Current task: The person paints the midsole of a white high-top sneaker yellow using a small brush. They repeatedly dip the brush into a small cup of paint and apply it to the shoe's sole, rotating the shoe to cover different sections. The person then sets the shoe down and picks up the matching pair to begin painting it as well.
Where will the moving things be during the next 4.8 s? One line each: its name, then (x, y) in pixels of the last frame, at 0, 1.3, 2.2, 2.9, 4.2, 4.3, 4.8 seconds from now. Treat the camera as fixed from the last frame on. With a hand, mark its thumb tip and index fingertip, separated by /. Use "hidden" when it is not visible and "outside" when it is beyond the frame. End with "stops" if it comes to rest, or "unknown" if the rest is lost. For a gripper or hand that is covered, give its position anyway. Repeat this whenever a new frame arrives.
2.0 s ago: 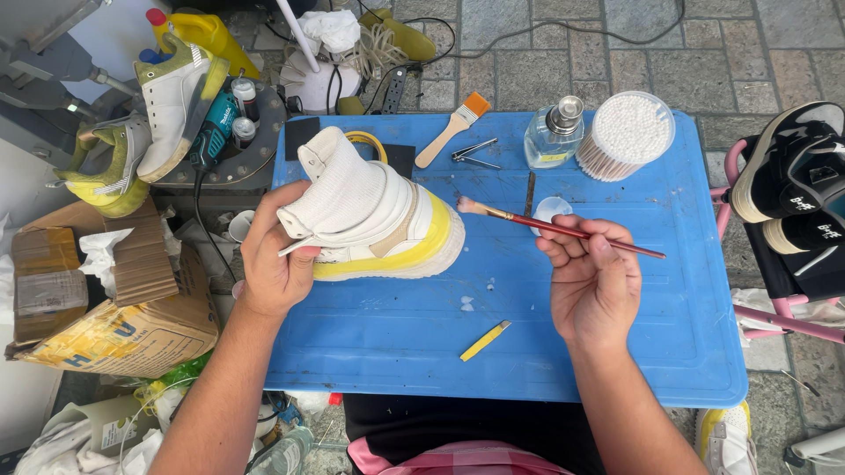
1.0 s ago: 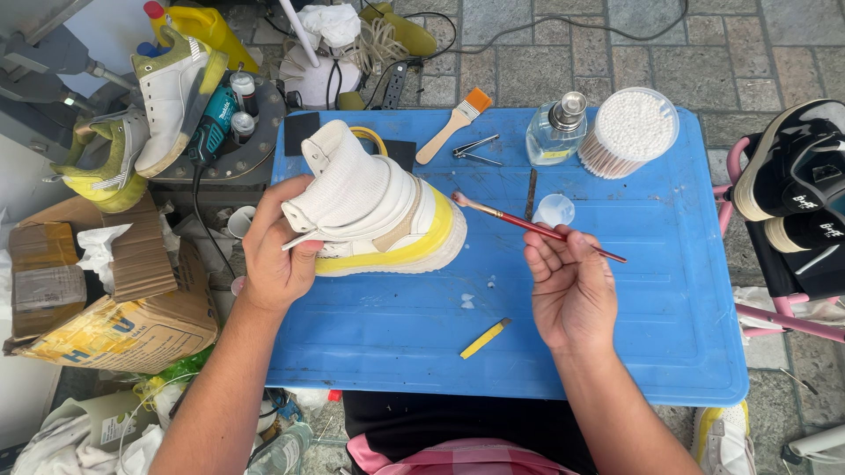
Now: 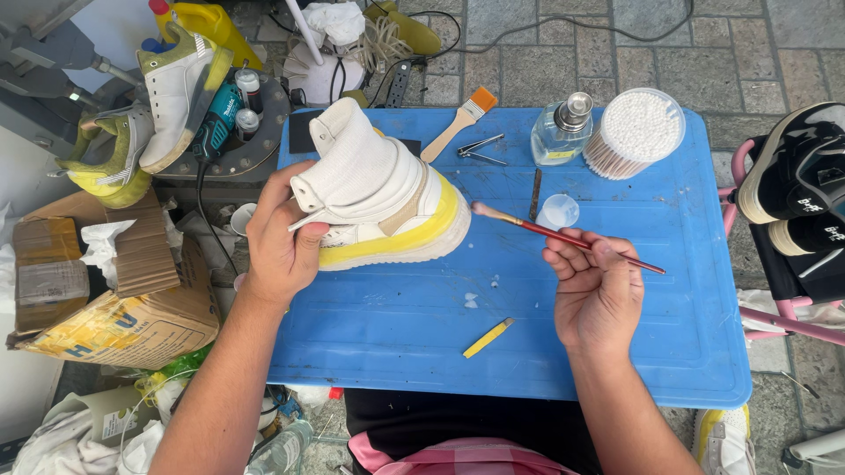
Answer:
white high-top sneaker with yellow tape: (379, 198) (371, 207) (312, 219) (307, 235) (475, 206) (557, 213) outside
thin red-handled paintbrush: (568, 239) (594, 254) (563, 239) (448, 134) hidden hidden (443, 152)
left hand: (328, 224)/(318, 198) (353, 181)/(346, 163) (271, 228)/(258, 214) (267, 257)/(246, 238) (468, 213)/(455, 172) (566, 223)/(558, 179) outside
right hand: (605, 241)/(592, 242) (628, 260)/(617, 259) (608, 268)/(595, 250) (474, 200)/(447, 171) (572, 195)/(584, 144) (718, 214)/(738, 171) outside

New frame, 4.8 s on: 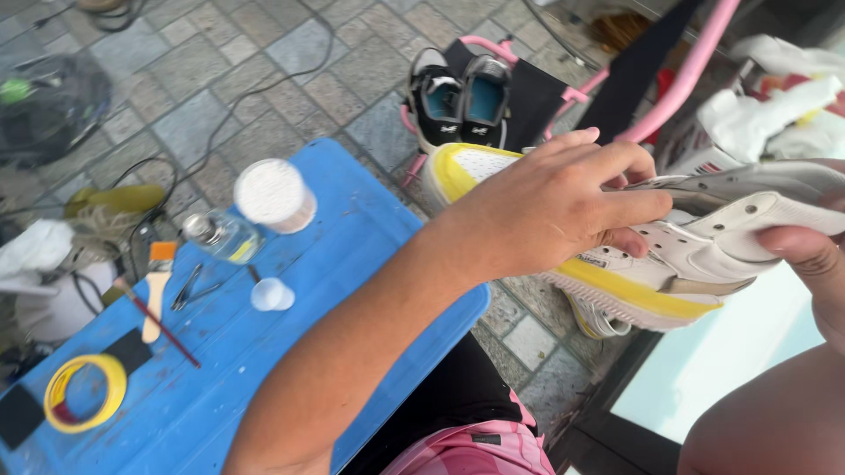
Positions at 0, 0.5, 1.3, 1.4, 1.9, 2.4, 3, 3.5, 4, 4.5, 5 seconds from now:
white high-top sneaker with yellow tape: (654, 251) (605, 277) (494, 266) (493, 266) (495, 272) (493, 269) (497, 271) (497, 271) (497, 271) (497, 271) hidden
white high-top sneaker with yellow tape: (598, 317) (598, 317) (598, 317) (598, 317) (598, 317) (598, 317) (598, 317) (598, 317) (588, 290) (667, 240) (409, 307)
pink and black folding chair: (541, 106) (541, 106) (541, 106) (541, 106) (541, 106) (541, 106) (530, 118) (520, 129) stops
left hand: (643, 254)/(651, 220) (501, 284)/(492, 257) (297, 411)/(294, 399) (303, 408)/(301, 392) (308, 405)/(308, 386) (310, 391)/(312, 384) (336, 406)/(328, 395) (323, 405)/(319, 391) (321, 403)/(320, 385) (332, 399)/(325, 395) (364, 465)/(332, 381)
right hand: (759, 223)/(758, 178) (668, 264)/(680, 265) (502, 264)/(518, 261) (503, 271)/(519, 267) (513, 277)/(531, 284) (517, 267)/(544, 251) (580, 139)/(582, 138) (599, 195)/(599, 210) (602, 297)/(607, 294) (682, 263)/(690, 254) (447, 277)/(442, 262)

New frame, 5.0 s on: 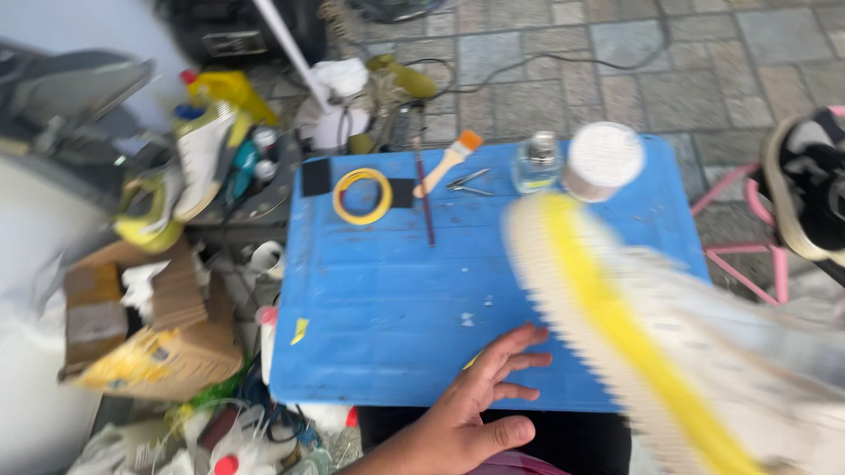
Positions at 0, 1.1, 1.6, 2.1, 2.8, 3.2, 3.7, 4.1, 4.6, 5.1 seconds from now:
white high-top sneaker with yellow tape: (667, 343) (315, 345) (379, 310) (401, 302) (405, 293) (405, 293) (405, 293) (405, 293) (411, 294) (391, 286)
thin red-handled paintbrush: (424, 187) (424, 187) (424, 187) (424, 187) (427, 198) (434, 197) (443, 184) (458, 159) (695, 233) (751, 241)
small translucent plastic cup: (537, 236) (537, 236) (569, 228) (592, 222) stops
left hand: (528, 427)/(528, 339) (310, 363)/(324, 312) (395, 273)/(413, 275) (421, 279)/(425, 281) (389, 262)/(401, 251) (314, 322)/(323, 310) (343, 319)/(347, 306) (340, 313)/(342, 296) (400, 377)/(358, 297) (350, 312)/(299, 268)
right hand: (736, 351)/(753, 335) (547, 274)/(588, 225) (561, 252)/(583, 234) (610, 268)/(647, 242) (442, 223)/(426, 221) (451, 223)/(434, 222) (459, 209)/(445, 203) (478, 187)/(465, 178) (770, 266)/(750, 262) (787, 249)/(774, 252)

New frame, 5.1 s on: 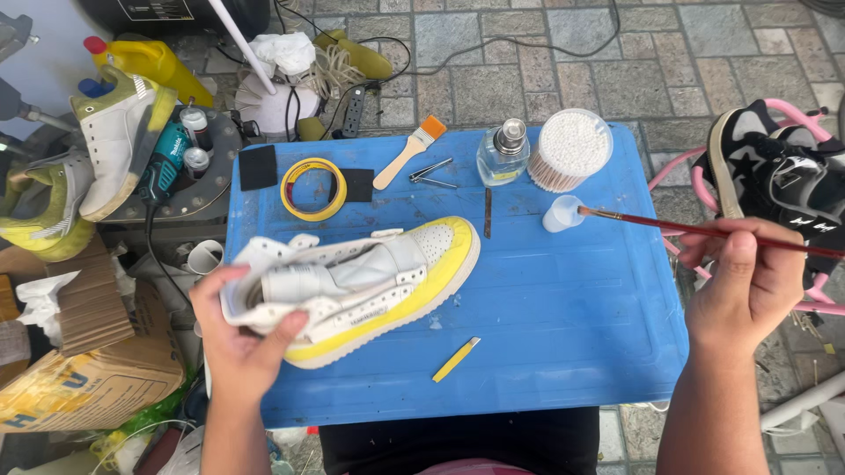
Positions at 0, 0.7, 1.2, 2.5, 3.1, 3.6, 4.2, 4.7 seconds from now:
white high-top sneaker with yellow tape: (350, 290) (347, 283) (347, 280) (354, 274) (354, 273) (353, 272) (354, 264) (349, 261)
thin red-handled paintbrush: (713, 232) (677, 213) (640, 212) (576, 250) (560, 292) (556, 300) (519, 322) (530, 326)
left hand: (305, 319)/(242, 273) (302, 282)/(238, 280) (329, 282)/(237, 264) (335, 247)/(302, 254) (338, 247)/(305, 252) (335, 241)/(302, 248) (326, 225)/(292, 222) (320, 215)/(289, 211)
right hand: (745, 240)/(731, 242) (693, 207)/(680, 212) (650, 203)/(642, 211) (618, 254)/(603, 246) (601, 304)/(591, 290) (590, 322)/(585, 308) (539, 353)/(543, 331) (553, 354)/(557, 337)

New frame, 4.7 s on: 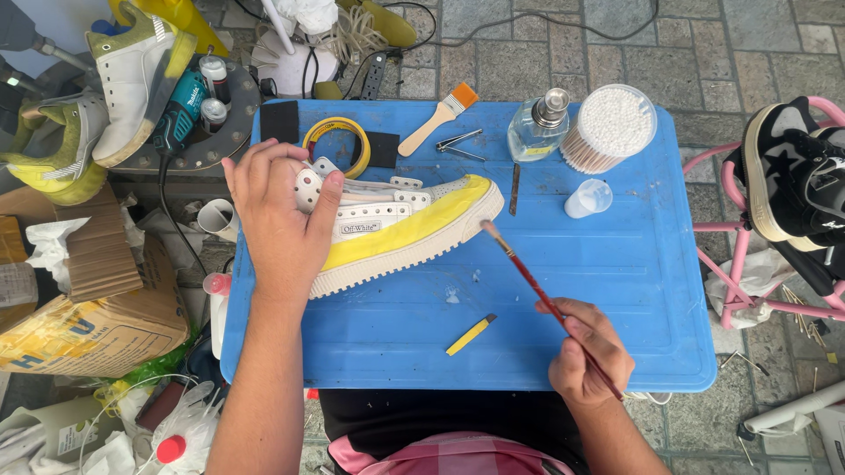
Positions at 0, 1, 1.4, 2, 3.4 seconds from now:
thin red-handled paintbrush: (552, 307) (660, 219) (669, 208) (615, 244) (590, 266)
right hand: (571, 338)/(575, 321) (672, 212)/(672, 218) (695, 194)/(692, 202) (665, 250)/(652, 248) (625, 283)/(621, 276)

